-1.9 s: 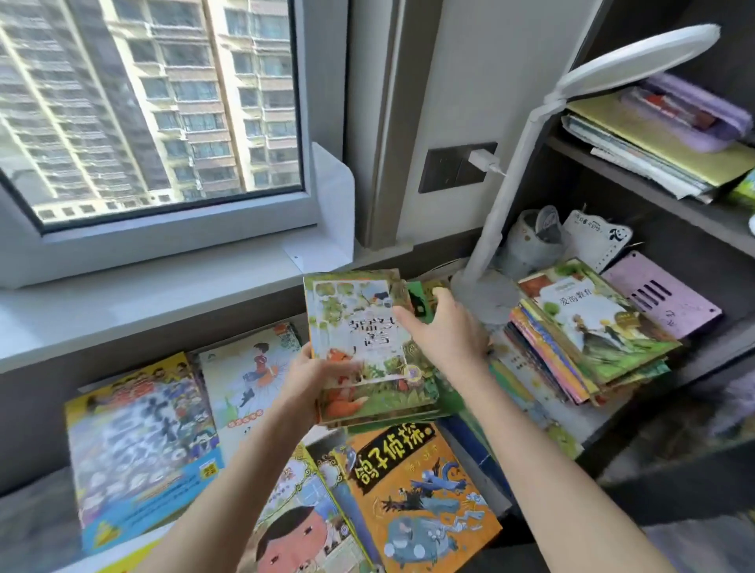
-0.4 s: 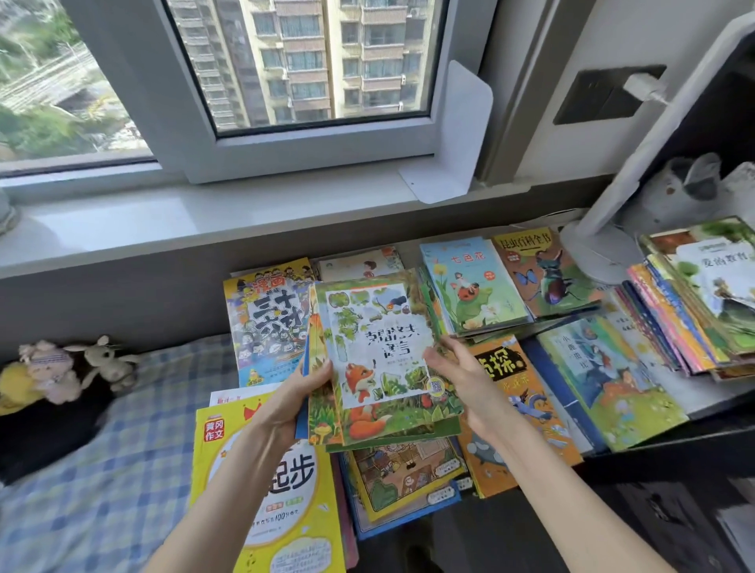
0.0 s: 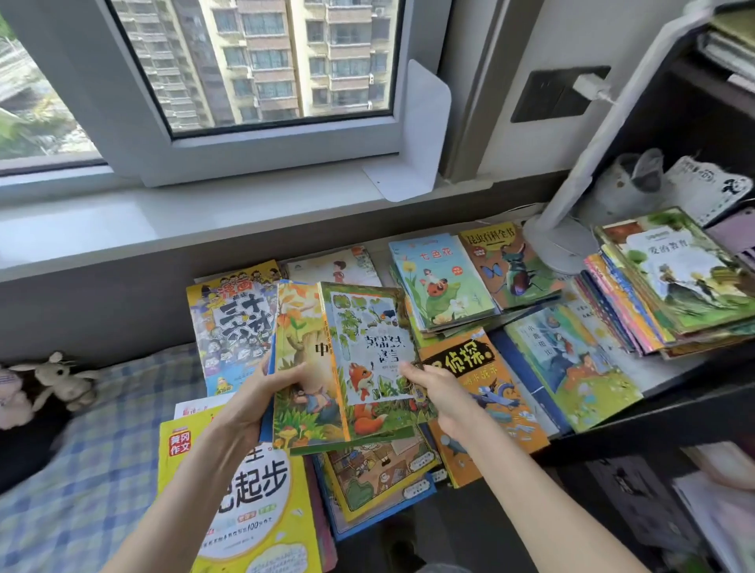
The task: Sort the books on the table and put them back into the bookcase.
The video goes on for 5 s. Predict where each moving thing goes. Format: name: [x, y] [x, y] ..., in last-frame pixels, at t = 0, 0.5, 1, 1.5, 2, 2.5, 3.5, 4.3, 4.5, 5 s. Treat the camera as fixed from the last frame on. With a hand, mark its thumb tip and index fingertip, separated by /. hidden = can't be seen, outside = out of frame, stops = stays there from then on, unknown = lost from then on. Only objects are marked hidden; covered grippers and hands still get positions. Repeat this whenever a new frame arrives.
green fable book with fox cover: [377, 358] [509, 346] [489, 305] [445, 262] [445, 262] hidden hidden hidden hidden hidden
yellow Chinese ancient fables book: [304, 366] [295, 333] [297, 314] [319, 316] [373, 309] [440, 271] stops
green pigeon detective book: [342, 444] [361, 321] [364, 299] [385, 295] [307, 323] [329, 324] [419, 339] [518, 372] [494, 400] [482, 424]
blue Mi Xiaoquan book: hidden hidden hidden hidden [269, 303] [254, 320] [323, 339] [273, 334] [291, 344] [351, 357]
left hand: [316, 371]/[313, 358] [276, 339]/[282, 336] [280, 315]/[286, 310] [312, 324]/[304, 321] [308, 323]/[313, 322] [302, 340]/[301, 337] [326, 338]/[319, 329] [252, 334]/[250, 326] [260, 340]/[263, 335] [313, 349]/[324, 350]
right hand: [398, 354]/[415, 357] [541, 350]/[546, 334] [518, 311]/[520, 303] [387, 273]/[390, 289] [400, 300]/[399, 292] [457, 248]/[468, 237] [448, 326]/[448, 337] [540, 350]/[561, 346] [513, 385]/[521, 384] [403, 351]/[402, 362]

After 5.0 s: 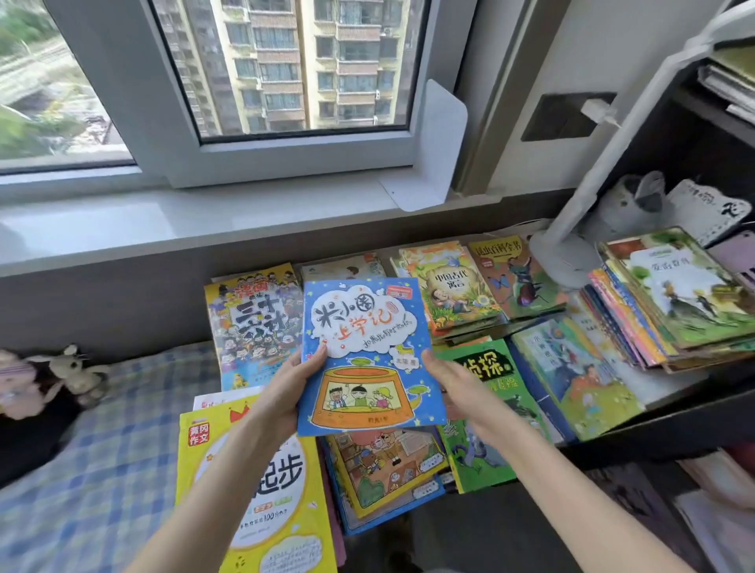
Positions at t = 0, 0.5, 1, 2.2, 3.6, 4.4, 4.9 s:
blue Mi Xiaoquan book: [368, 356] [409, 386] [468, 356] [364, 315] [525, 276] [520, 285] [520, 279]
Education of Love book with olive green cover: [678, 287] [678, 287] [678, 287] [678, 287] [678, 287] [683, 283] [656, 278]
left hand: [333, 347]/[342, 348] [394, 358]/[399, 349] [416, 330]/[421, 325] [276, 295]/[283, 292] [523, 245]/[524, 242] [503, 261]/[506, 265] [544, 264]/[539, 275]
right hand: [419, 351]/[415, 364] [461, 350]/[458, 343] [523, 326]/[522, 322] [407, 299]/[405, 293] [625, 282]/[622, 272] [633, 279]/[680, 263] [625, 281]/[638, 282]

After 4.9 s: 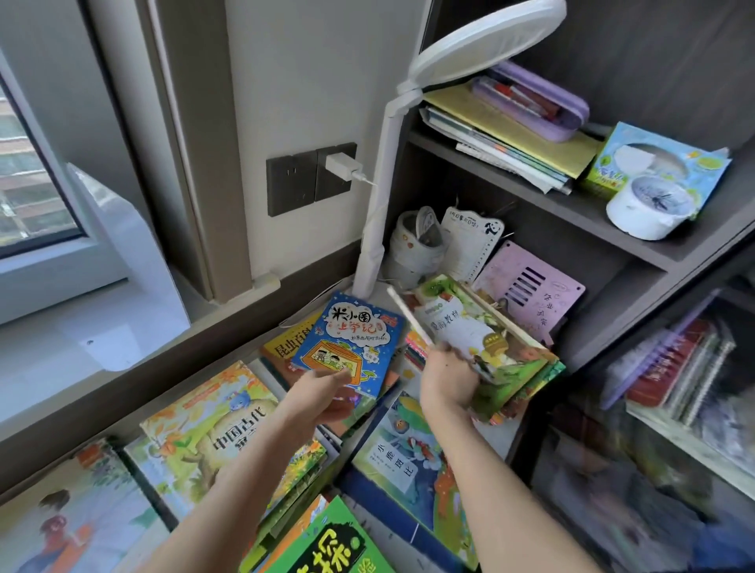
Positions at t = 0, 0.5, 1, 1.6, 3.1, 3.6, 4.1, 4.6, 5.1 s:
blue Mi Xiaoquan book: [347, 346] [354, 340] [361, 334] stops
Education of Love book with olive green cover: [466, 337] [366, 386] [326, 409] [354, 463] [334, 507] outside outside outside outside
pale yellow Magic Brush Ma Liang book: hidden [496, 354] [416, 311] [311, 385] [285, 412] outside outside outside outside
green Aesop's fables book with tortoise: hidden hidden [499, 348] [499, 348] [386, 261] outside outside [185, 553] [197, 494]
blue Andersen's fairy tales book: hidden hidden hidden hidden [382, 260] outside outside outside outside
left hand: [352, 370]/[353, 380] [336, 348]/[348, 348] [297, 366]/[310, 366] [287, 364]/[293, 365] [240, 388]/[258, 385] outside/[50, 569] outside outside outside
right hand: [441, 350]/[452, 344] [426, 337]/[434, 340] [436, 343]/[437, 343] [419, 353]/[464, 309] [400, 291]/[407, 274] outside outside [247, 508]/[250, 496] [144, 444]/[201, 416]

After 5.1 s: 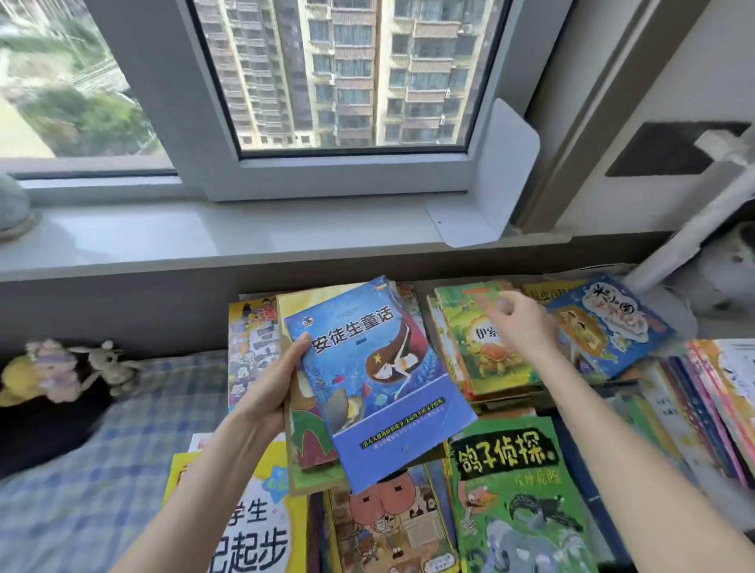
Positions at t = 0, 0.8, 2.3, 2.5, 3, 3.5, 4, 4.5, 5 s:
Education of Love book with olive green cover: [313, 479] [374, 458] [294, 362] [339, 362] [381, 344] [389, 344] stops
pale yellow Magic Brush Ma Liang book: [304, 396] [363, 363] [491, 334] stops
blue Andersen's fairy tales book: [377, 380] [491, 339] hidden hidden hidden hidden hidden hidden hidden
white time management book: [741, 378] [741, 378] [741, 378] [741, 378] [741, 378] [741, 378] [741, 378] outside outside
orange Mi Xiaoquan book: hidden hidden hidden hidden hidden hidden [701, 365] [748, 354] [624, 279]
pink Mi Xiaoquan book bunched with a green one: hidden hidden hidden hidden hidden hidden hidden [731, 350] [615, 285]
left hand: [313, 336]/[332, 344] [330, 341]/[344, 345] [250, 327]/[272, 335] [298, 319]/[314, 330] [349, 339]/[342, 332] [399, 317]/[414, 304] [514, 314]/[532, 313] [518, 323]/[531, 323] [601, 311]/[567, 314]
right hand: [472, 291]/[491, 299] [516, 317]/[533, 308] [412, 354]/[405, 359] [393, 385]/[397, 369] [425, 347]/[427, 328] [562, 315]/[562, 303] [699, 413]/outside outside [632, 334]/[663, 322]

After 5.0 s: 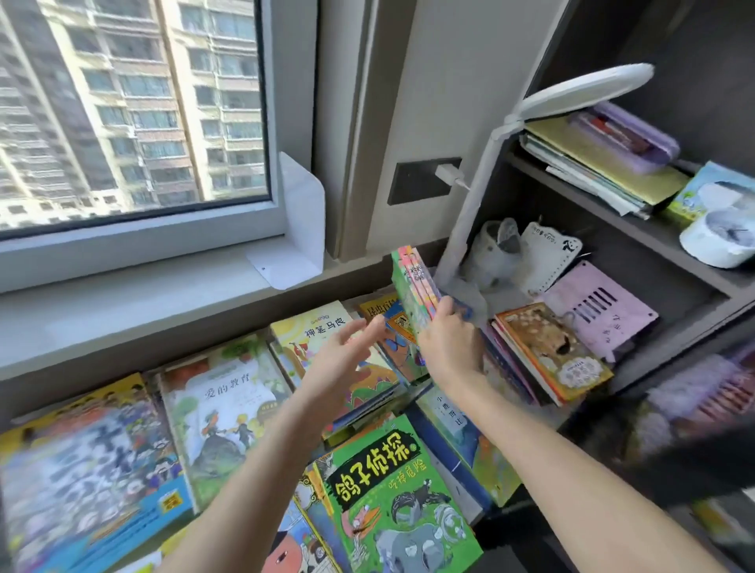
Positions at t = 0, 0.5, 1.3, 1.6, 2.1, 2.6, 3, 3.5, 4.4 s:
white time management book: [425, 284] [188, 473] outside outside [385, 561] [438, 511] [388, 572] [268, 568] [271, 479]
orange Mi Xiaoquan book: [414, 284] [127, 482] outside outside [182, 512] [91, 488] [64, 481] outside [4, 485]
pink Mi Xiaoquan book bunched with a green one: [408, 289] [115, 506] outside outside [76, 567] outside outside outside outside
left hand: [390, 317]/[378, 324] [187, 443]/[187, 454] [223, 538]/[240, 532] [205, 515]/[229, 531] [111, 485]/[131, 488] [8, 486]/[31, 477] outside outside outside
right hand: [429, 324]/[445, 309] [224, 488]/[217, 457] [302, 518]/[314, 493] [325, 526]/[322, 519] [410, 481]/[403, 491] [448, 424]/[443, 430] [403, 471]/[398, 474] [308, 480]/[305, 480] [310, 425]/[299, 427]

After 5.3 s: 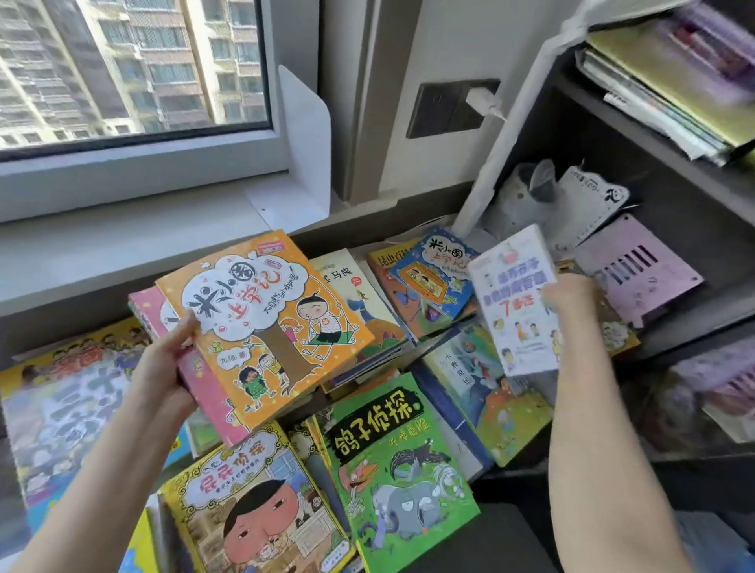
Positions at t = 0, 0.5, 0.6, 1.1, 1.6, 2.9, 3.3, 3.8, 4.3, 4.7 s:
white time management book: [521, 301] [478, 395] [483, 388] stops
orange Mi Xiaoquan book: [267, 325] [304, 341] [311, 344] [311, 375] [372, 359] [446, 291] stops
pink Mi Xiaoquan book bunched with a green one: [195, 378] [224, 384] [228, 390] [217, 416] [185, 434] [352, 294] [438, 274] [462, 267] [474, 250] [474, 250]
left hand: [205, 312]/[216, 315] [240, 321]/[251, 319] [245, 323]/[260, 323] [234, 347]/[262, 354] [135, 376]/[164, 381] [319, 251]/[334, 262] [410, 235]/[426, 240] [416, 240]/[416, 233] [404, 241]/[411, 236] [400, 273]/[411, 270]
right hand: [548, 292]/[549, 296] [499, 351]/[507, 355] [456, 309]/[458, 327] [328, 387]/[343, 366] [411, 348]/[407, 347] [380, 280]/[384, 274] [469, 281]/[460, 289] [484, 282]/[484, 283] [516, 286]/[530, 278] [513, 312]/[567, 289]

